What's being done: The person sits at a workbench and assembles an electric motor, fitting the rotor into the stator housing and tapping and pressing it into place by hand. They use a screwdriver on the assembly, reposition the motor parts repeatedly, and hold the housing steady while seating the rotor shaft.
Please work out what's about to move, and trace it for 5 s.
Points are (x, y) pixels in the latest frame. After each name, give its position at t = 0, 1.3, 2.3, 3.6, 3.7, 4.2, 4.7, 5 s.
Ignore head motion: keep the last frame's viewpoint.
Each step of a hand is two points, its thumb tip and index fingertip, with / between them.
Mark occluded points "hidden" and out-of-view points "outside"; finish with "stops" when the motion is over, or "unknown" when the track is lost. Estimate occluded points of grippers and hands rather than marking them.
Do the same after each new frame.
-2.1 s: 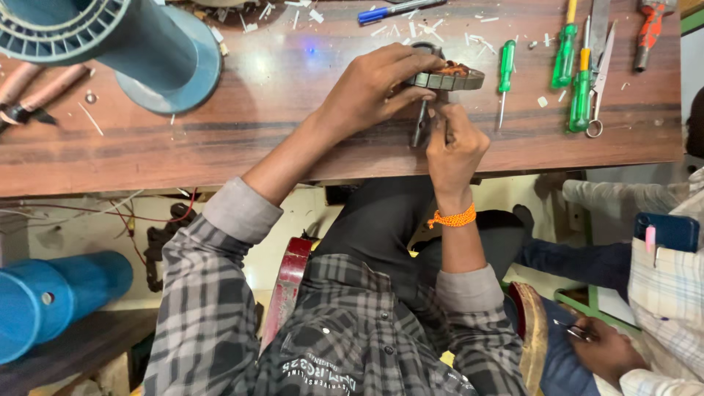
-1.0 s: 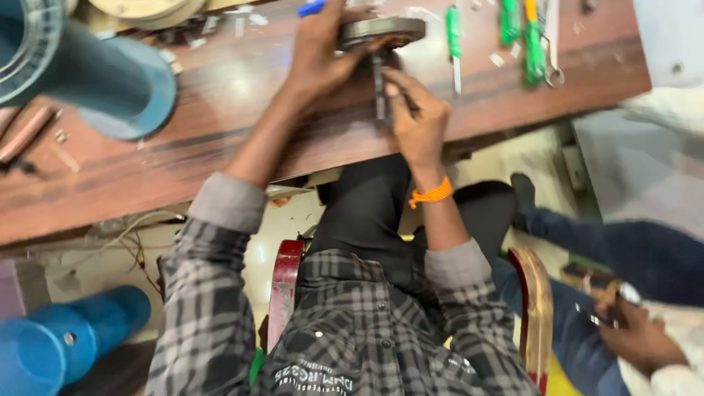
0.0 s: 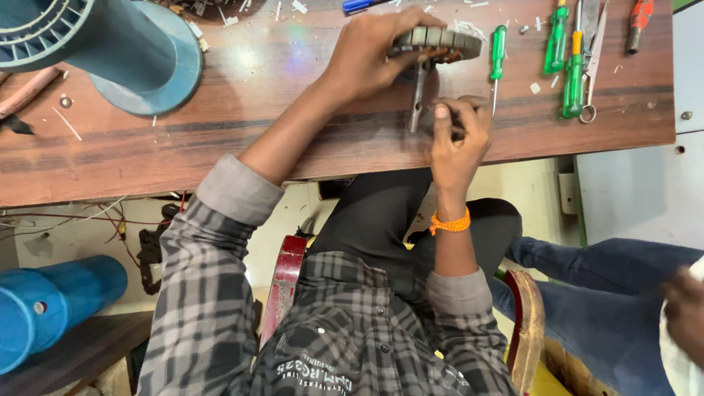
round motor stator with copper windings and shaft: (433, 44) (430, 64) (429, 69) stops
small green-handled screwdriver: (496, 66) (496, 66) (529, 49) (493, 116) (490, 113) (477, 123) (518, 86) (533, 64)
left hand: (424, 57)/(433, 24) (421, 82)/(429, 48) (429, 104)/(436, 46) (429, 92)/(445, 57) (430, 92)/(446, 56) (432, 90)/(445, 55) (426, 109)/(444, 52) (395, 97)/(437, 44)
right hand: (440, 106)/(441, 104) (442, 107)/(442, 118) (514, 55)/(545, 28) (467, 111)/(487, 101) (465, 107)/(485, 97) (457, 112)/(473, 107) (514, 86)/(531, 76) (530, 86)/(529, 89)

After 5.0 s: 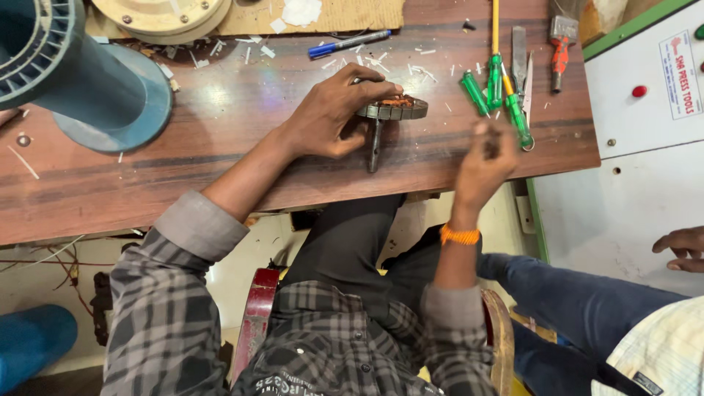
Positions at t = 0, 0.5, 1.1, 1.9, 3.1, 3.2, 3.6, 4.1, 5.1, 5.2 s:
round motor stator with copper windings and shaft: (389, 109) (384, 107) (379, 110) (385, 106) (383, 100) (380, 99) (377, 95) (381, 96) (388, 103) (388, 104)
left hand: (358, 132)/(393, 87) (354, 126)/(382, 76) (357, 131)/(375, 90) (361, 130)/(387, 81) (372, 142)/(379, 128) (371, 145)/(378, 128) (376, 125)/(375, 122) (379, 118)/(377, 115) (377, 116)/(398, 88) (377, 117)/(397, 85)
right hand: (477, 122)/(476, 125) (382, 126)/(390, 119) (372, 141)/(386, 133) (392, 137)/(392, 120) (410, 150)/(410, 138) (410, 130)/(410, 123) (387, 91)/(389, 85) (408, 72)/(411, 69) (400, 130)/(402, 126) (394, 132)/(394, 133)

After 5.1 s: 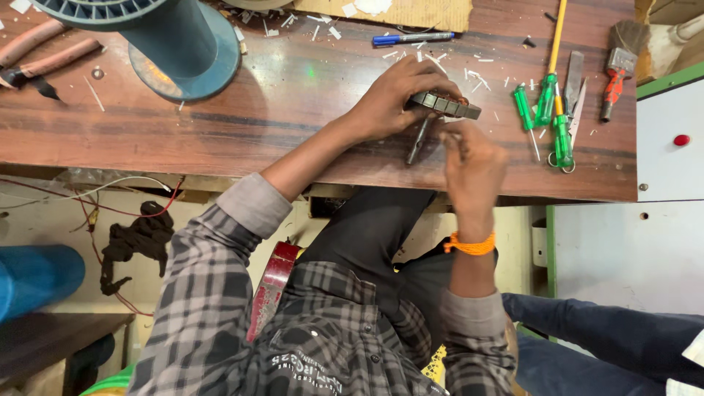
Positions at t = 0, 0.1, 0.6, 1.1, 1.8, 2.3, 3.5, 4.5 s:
left hand: (426, 115)/(455, 90) (426, 116)/(454, 87) (413, 140)/(421, 133) (425, 128)/(423, 127) (435, 122)/(431, 123) (434, 123)/(432, 116) (412, 140)/(423, 131) (438, 127)/(453, 103)
right hand: (447, 132)/(451, 127) (440, 133)/(441, 134) (459, 166)/(464, 159) (455, 77)/(457, 76) (451, 71)/(452, 73) (486, 72)/(490, 70) (454, 161)/(454, 153) (502, 76)/(505, 76)

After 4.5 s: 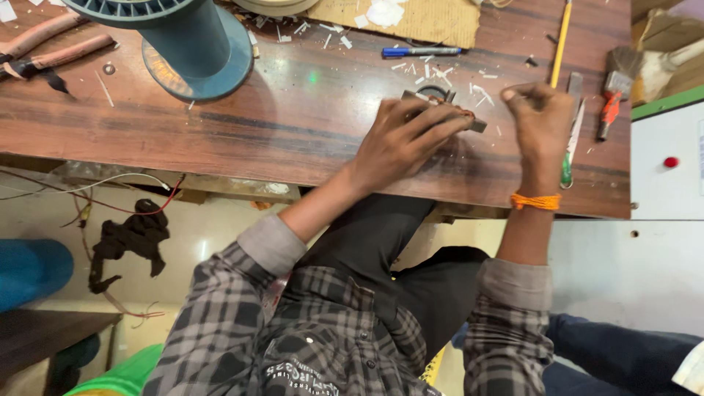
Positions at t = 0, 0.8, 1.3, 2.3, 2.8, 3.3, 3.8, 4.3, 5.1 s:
left hand: (443, 139)/(459, 117) (438, 131)/(454, 105) (427, 144)/(443, 137) (433, 129)/(429, 131) (446, 135)/(488, 91) (437, 130)/(464, 104) (425, 142)/(433, 136) (428, 134)/(425, 131) (445, 130)/(480, 72)
right hand: (505, 93)/(507, 93) (450, 155)/(450, 147) (443, 171)/(444, 157) (466, 94)/(469, 93) (496, 116)/(497, 115) (445, 146)/(453, 146) (456, 174)/(462, 168) (459, 96)/(462, 93) (486, 126)/(487, 122)

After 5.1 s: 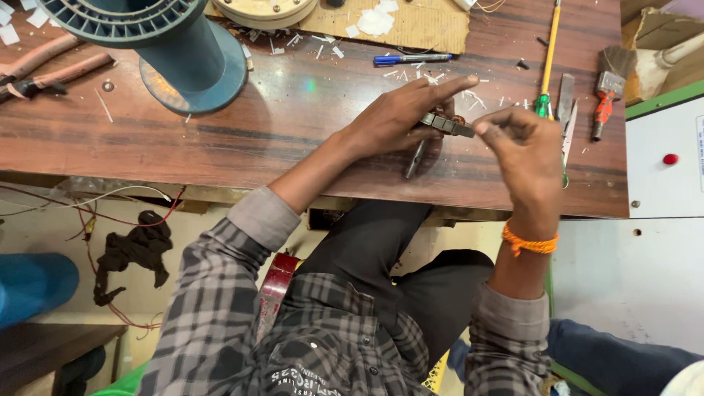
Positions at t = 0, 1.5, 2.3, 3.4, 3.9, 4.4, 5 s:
left hand: (439, 135)/(470, 77) (418, 139)/(413, 137) (419, 135)/(461, 93) (427, 150)/(424, 142) (427, 136)/(426, 138) (436, 147)/(462, 112) (434, 134)/(447, 111)
right hand: (479, 129)/(480, 126) (450, 99)/(454, 97) (459, 145)/(461, 141) (456, 138)/(460, 140) (457, 98)/(459, 98) (487, 111)/(489, 107) (458, 143)/(460, 136)

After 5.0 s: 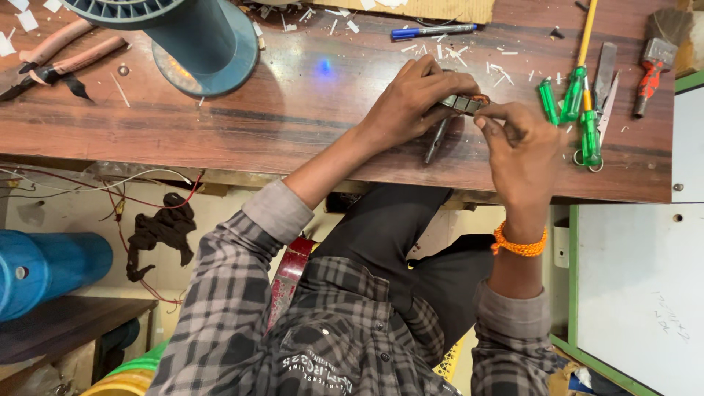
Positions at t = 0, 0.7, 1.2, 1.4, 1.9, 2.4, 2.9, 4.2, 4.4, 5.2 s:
left hand: (456, 112)/(471, 87) (424, 130)/(437, 125) (439, 130)/(438, 127) (443, 118)/(441, 121) (459, 125)/(489, 91) (451, 112)/(473, 85) (438, 138)/(452, 132) (461, 119)/(506, 76) (456, 110)/(490, 62) (434, 120)/(467, 121)
right hand: (483, 121)/(485, 114) (465, 169)/(469, 163) (472, 78)/(476, 77) (481, 68)/(486, 66) (541, 77)/(542, 75) (458, 145)/(460, 139) (469, 163)/(472, 155) (535, 80)/(538, 84) (507, 117)/(509, 113) (443, 152)/(443, 145)

